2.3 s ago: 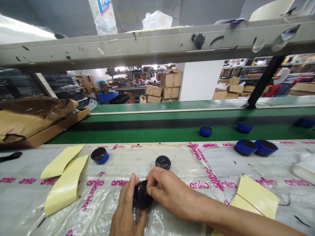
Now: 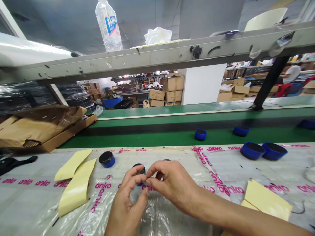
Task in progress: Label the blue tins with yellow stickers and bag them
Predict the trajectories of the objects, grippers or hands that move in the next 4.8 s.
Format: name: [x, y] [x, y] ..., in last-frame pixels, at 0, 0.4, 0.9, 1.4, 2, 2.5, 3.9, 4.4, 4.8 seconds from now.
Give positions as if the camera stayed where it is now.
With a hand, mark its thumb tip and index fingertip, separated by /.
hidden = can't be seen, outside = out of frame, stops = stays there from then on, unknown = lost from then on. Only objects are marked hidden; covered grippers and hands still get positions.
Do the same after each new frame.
blue tin with black lid: [107, 159] [107, 159] [107, 159] [106, 160] [108, 189] [120, 208] [125, 212] [124, 215] hidden
left hand: [146, 185]/[148, 179] [146, 186]/[149, 179] [142, 187]/[144, 182] [112, 164]/[97, 148] [115, 188]/[92, 169] [122, 210]/[97, 195] [127, 216]/[110, 200] [127, 217]/[108, 201] unknown
right hand: [149, 180]/[145, 181] [153, 182]/[146, 184] [153, 188]/[147, 187] [147, 184]/[146, 184] [142, 196]/[143, 195] [127, 215]/[129, 217] [136, 214]/[128, 219] [132, 213]/[132, 205] [146, 187]/[145, 185]

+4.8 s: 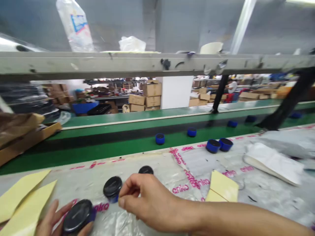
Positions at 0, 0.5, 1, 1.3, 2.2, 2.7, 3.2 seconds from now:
blue tin with black lid: [213, 146] [213, 146] [210, 141] [209, 150] [195, 152] stops
blue tin with black lid: [225, 144] [225, 144] [225, 144] [225, 144] [211, 148] [224, 149] [221, 151]
right hand: [124, 204]/[123, 202] [180, 161]/[175, 155] [209, 150]/[206, 137] [219, 155]/[205, 147] [213, 152]/[212, 142] [228, 155]/[218, 140] [220, 156]/[213, 142]

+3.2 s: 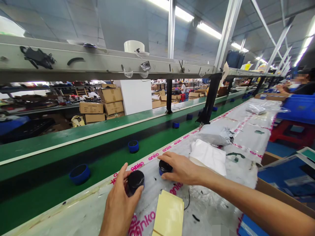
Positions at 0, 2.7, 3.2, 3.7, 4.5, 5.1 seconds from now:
blue tin with black lid: [79, 174] [115, 213] [104, 214] [105, 211] stops
left hand: [140, 183]/[126, 165] [85, 225]/[80, 198] unknown
right hand: [163, 178]/[157, 159] outside/[104, 205] [99, 221]/[89, 207] outside/[96, 231] outside outside

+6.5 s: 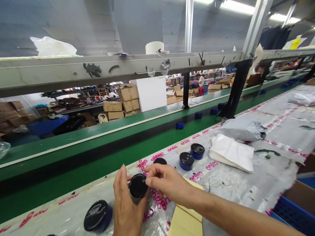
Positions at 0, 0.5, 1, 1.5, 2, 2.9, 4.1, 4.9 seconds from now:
blue tin with black lid: [138, 186] [136, 187] [137, 188] [137, 188] [138, 188] [142, 179] [150, 169] [150, 169]
left hand: [144, 184]/[123, 166] [140, 187]/[122, 171] [140, 189]/[125, 172] [140, 191]/[126, 172] [141, 190]/[127, 173] [144, 180]/[129, 163] [146, 189]/[148, 189] [159, 163]/[151, 143]
right hand: [147, 183]/[152, 184] [145, 187]/[145, 191] [145, 188]/[144, 191] [145, 189]/[144, 193] [145, 189]/[144, 193] [162, 155]/[158, 154] [154, 167]/[152, 170] [166, 158]/[168, 162]

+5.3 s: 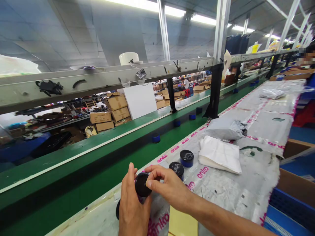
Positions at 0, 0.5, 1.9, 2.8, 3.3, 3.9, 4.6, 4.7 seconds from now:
blue tin with black lid: [143, 185] [144, 184] [146, 185] [149, 187] [153, 183] stops
left hand: [144, 185]/[130, 164] [144, 187]/[131, 165] [144, 191]/[138, 169] [148, 189]/[137, 164] [141, 180]/[141, 171] [148, 188]/[150, 172] [158, 180]/[153, 162] [164, 180]/[160, 160]
right hand: [148, 184]/[149, 188] [149, 184]/[150, 189] [150, 188]/[150, 190] [151, 174]/[152, 173] [150, 171]/[147, 167] [150, 174]/[152, 174] [177, 146]/[177, 151] [180, 145]/[180, 150]

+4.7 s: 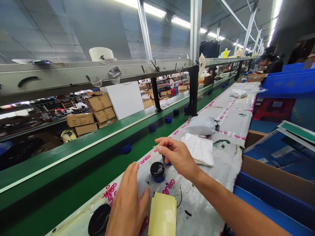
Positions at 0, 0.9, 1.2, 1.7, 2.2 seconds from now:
blue tin with black lid: [157, 172] [150, 174] stops
right hand: [157, 147]/[159, 152] [157, 174]/[161, 175] [155, 175]/[158, 176] stops

